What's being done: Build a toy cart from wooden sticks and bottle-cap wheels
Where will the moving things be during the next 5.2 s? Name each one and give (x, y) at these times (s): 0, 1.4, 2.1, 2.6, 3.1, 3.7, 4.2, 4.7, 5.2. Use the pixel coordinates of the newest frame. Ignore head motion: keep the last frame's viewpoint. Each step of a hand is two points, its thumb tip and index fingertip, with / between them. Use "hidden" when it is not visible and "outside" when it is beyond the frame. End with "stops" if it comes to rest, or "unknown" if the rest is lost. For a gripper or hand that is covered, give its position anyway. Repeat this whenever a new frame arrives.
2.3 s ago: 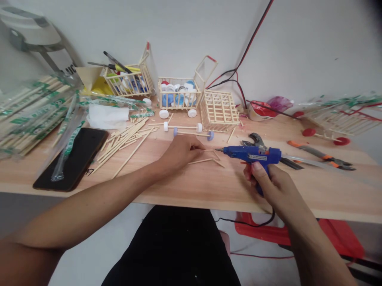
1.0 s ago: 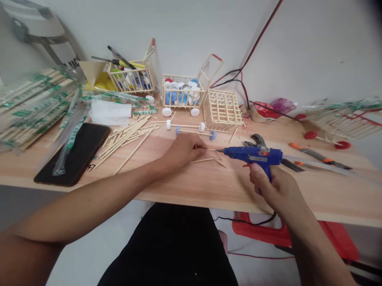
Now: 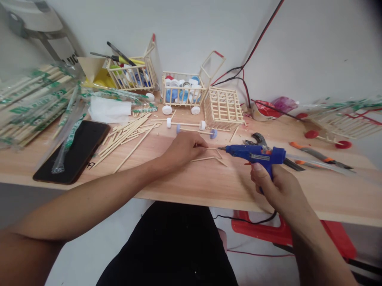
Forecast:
blue hot glue gun: (260, 156) (258, 156) (257, 155) (259, 156) (260, 153) (259, 154) (259, 154) (258, 153) (268, 153)
right hand: (254, 164)/(256, 181) (249, 163)/(255, 177) (245, 165)/(253, 175) (246, 164)/(254, 173) (246, 163)/(255, 172) (248, 163)/(256, 172) stops

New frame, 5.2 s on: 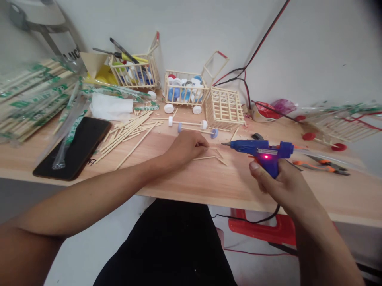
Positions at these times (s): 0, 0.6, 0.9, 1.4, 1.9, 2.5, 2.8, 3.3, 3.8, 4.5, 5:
blue hot glue gun: (271, 152) hidden outside (374, 167) (354, 150) stops
bent wooden stick: (216, 148) (216, 148) (215, 147) (217, 148) (216, 147) (216, 146) (214, 147) (215, 121) (211, 107) (209, 110) (210, 111)
left hand: (204, 148)/(210, 153) (203, 148)/(209, 151) (207, 148)/(211, 151) (210, 148)/(211, 150) (207, 147)/(211, 150) (205, 148)/(211, 150) (207, 147)/(211, 151) (204, 124)/(209, 123) (199, 114)/(204, 114) (199, 116)/(204, 115) (200, 117)/(206, 115)

